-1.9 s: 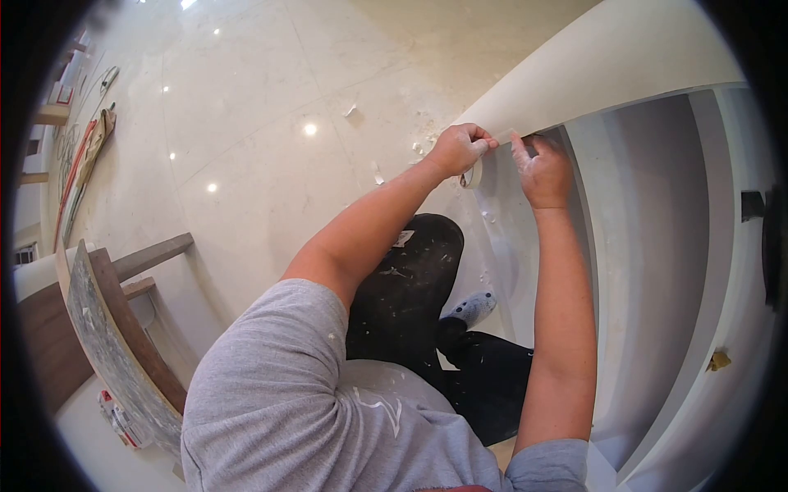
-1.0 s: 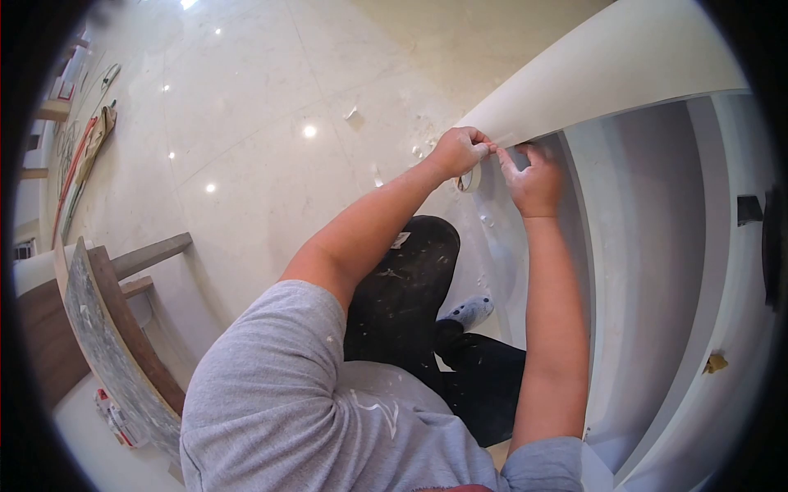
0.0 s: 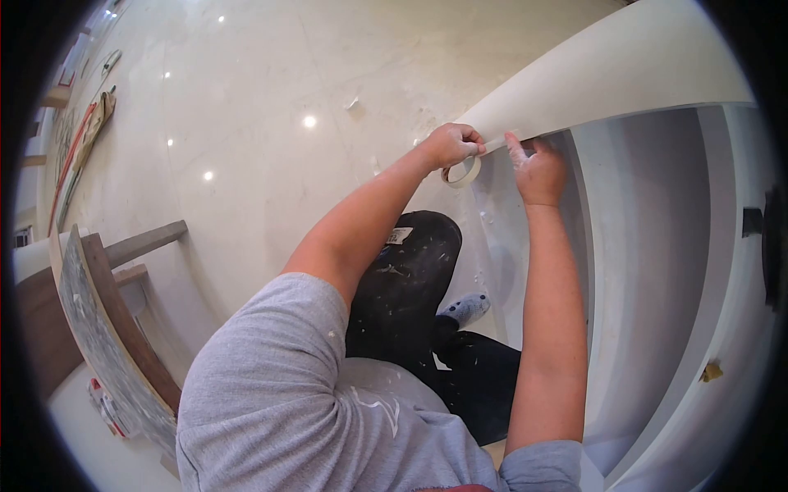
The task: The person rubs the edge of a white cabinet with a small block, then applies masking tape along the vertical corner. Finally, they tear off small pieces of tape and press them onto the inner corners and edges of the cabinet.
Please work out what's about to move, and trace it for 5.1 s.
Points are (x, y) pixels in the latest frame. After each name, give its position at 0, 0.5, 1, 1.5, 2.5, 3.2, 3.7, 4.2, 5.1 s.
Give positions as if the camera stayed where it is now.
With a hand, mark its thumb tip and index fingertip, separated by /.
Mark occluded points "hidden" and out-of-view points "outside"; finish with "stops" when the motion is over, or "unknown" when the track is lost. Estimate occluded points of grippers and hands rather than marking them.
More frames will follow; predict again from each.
roll of white masking tape: (462, 170) (454, 164) (457, 162) (459, 163) (459, 163) (467, 162) (471, 155) (441, 167) hidden
left hand: (482, 151)/(477, 149) (489, 149)/(480, 147) (492, 147)/(483, 145) (493, 147)/(484, 145) (492, 147)/(482, 146) (485, 160)/(469, 132) (467, 188)/(463, 169) (456, 160)/(448, 157) (472, 153)/(464, 152)
right hand: (506, 137)/(524, 146) (507, 137)/(523, 145) (506, 137)/(523, 146) (507, 137)/(523, 145) (507, 136)/(523, 147) (490, 141)/(510, 151) (488, 140)/(505, 151) (486, 139)/(506, 150) (492, 144)/(504, 149)

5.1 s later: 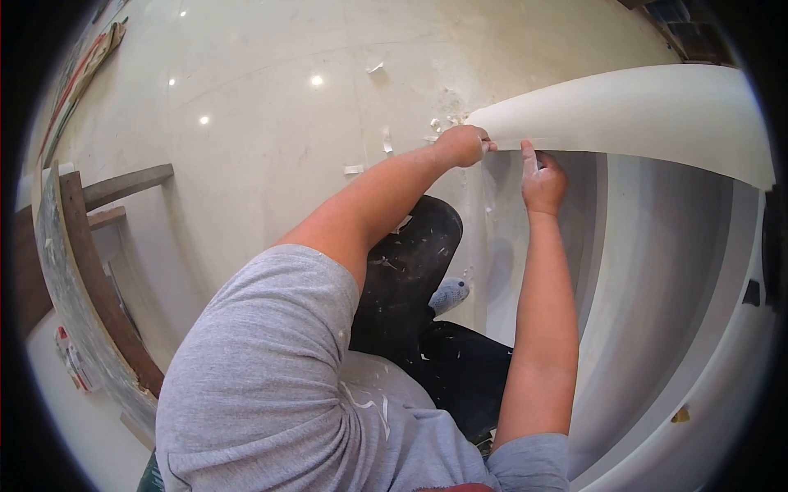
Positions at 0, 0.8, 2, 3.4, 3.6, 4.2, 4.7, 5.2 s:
left hand: (494, 148)/(484, 145) (496, 148)/(483, 146) (491, 147)/(480, 145) (480, 148)/(470, 148) (480, 148)/(470, 149) (479, 149)/(467, 145) (462, 157)/(455, 162) (463, 163)/(456, 169)
right hand: (521, 146)/(529, 153) (520, 161)/(529, 154) (499, 144)/(516, 157) (502, 164)/(517, 154) (496, 166)/(512, 156) (485, 146)/(500, 157) (485, 146)/(498, 157) (467, 149)/(468, 154)

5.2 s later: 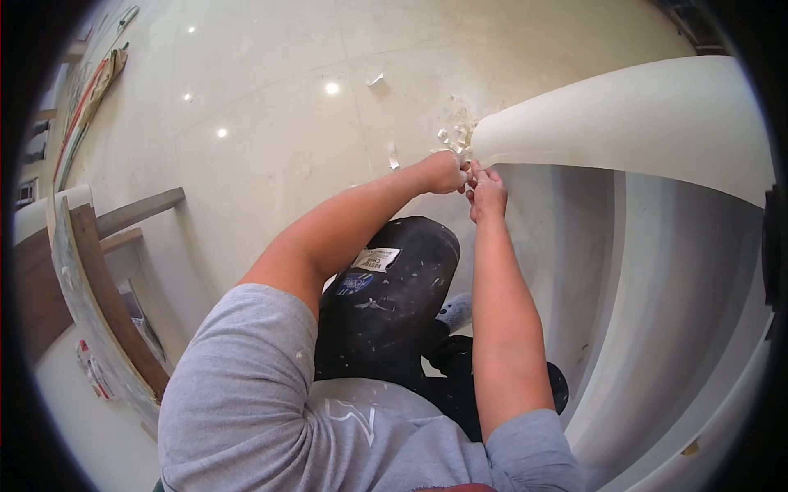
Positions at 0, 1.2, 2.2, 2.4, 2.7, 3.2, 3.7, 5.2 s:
roll of white masking tape: (461, 169) (456, 178) (421, 186) (465, 211) (523, 346) (527, 363) (526, 355) (530, 356)
left hand: (469, 177)/(463, 184) (467, 179)/(449, 178) (445, 177)/(434, 174) (479, 180)/(470, 180) (485, 159)/(475, 139) (483, 161)/(481, 148) (484, 159)/(482, 148) (485, 160)/(478, 141)
right hand: (474, 161)/(477, 166) (484, 156)/(475, 159) (468, 159)/(452, 162) (482, 183)/(473, 193) (535, 332)/(536, 333) (533, 350)/(535, 347) (529, 344)/(533, 337) (527, 352)/(536, 338)

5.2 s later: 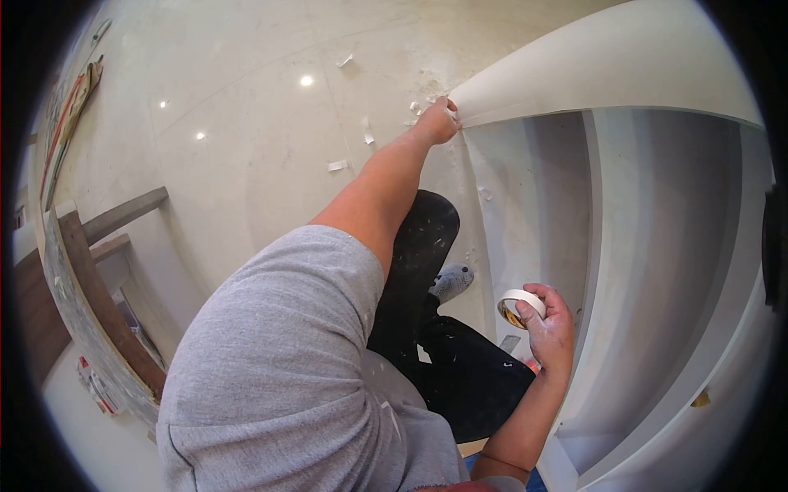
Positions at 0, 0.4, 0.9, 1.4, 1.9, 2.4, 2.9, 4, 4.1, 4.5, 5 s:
roll of white masking tape: (521, 309) (522, 308) (526, 308) (519, 309) (498, 288) (492, 214) (544, 247) (539, 211) (539, 207) (524, 198) (517, 200)
left hand: (459, 127)/(450, 110) (452, 129)/(442, 110) (472, 123)/(461, 99) (503, 95)/(473, 69) (422, 119)/(430, 83) (485, 237)/(464, 187) (503, 284)/(500, 245) (549, 245)/(518, 212) (548, 246)/(517, 212) (539, 235)/(509, 220) (539, 235)/(512, 216)
right hand: (517, 304)/(525, 290) (518, 305)/(525, 291) (519, 305)/(530, 292) (516, 304)/(522, 293) (499, 277)/(503, 275) (522, 201)/(507, 192) (575, 259)/(581, 228) (556, 220)/(567, 202) (551, 218)/(558, 204) (537, 206)/(539, 201) (531, 201)/(533, 193)

